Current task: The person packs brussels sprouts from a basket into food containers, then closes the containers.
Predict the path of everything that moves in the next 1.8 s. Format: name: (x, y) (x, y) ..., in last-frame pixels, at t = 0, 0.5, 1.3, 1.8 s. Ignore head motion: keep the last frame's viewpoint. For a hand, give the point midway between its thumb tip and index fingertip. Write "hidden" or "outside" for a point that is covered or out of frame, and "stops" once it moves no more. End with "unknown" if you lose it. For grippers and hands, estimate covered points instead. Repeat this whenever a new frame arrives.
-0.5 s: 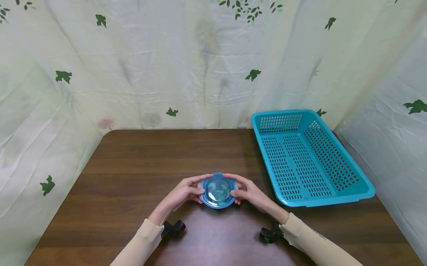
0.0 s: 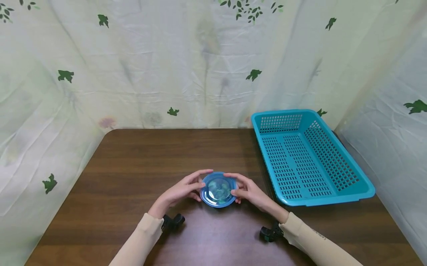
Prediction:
left hand: (204, 178) (207, 173) (207, 175) (205, 187)

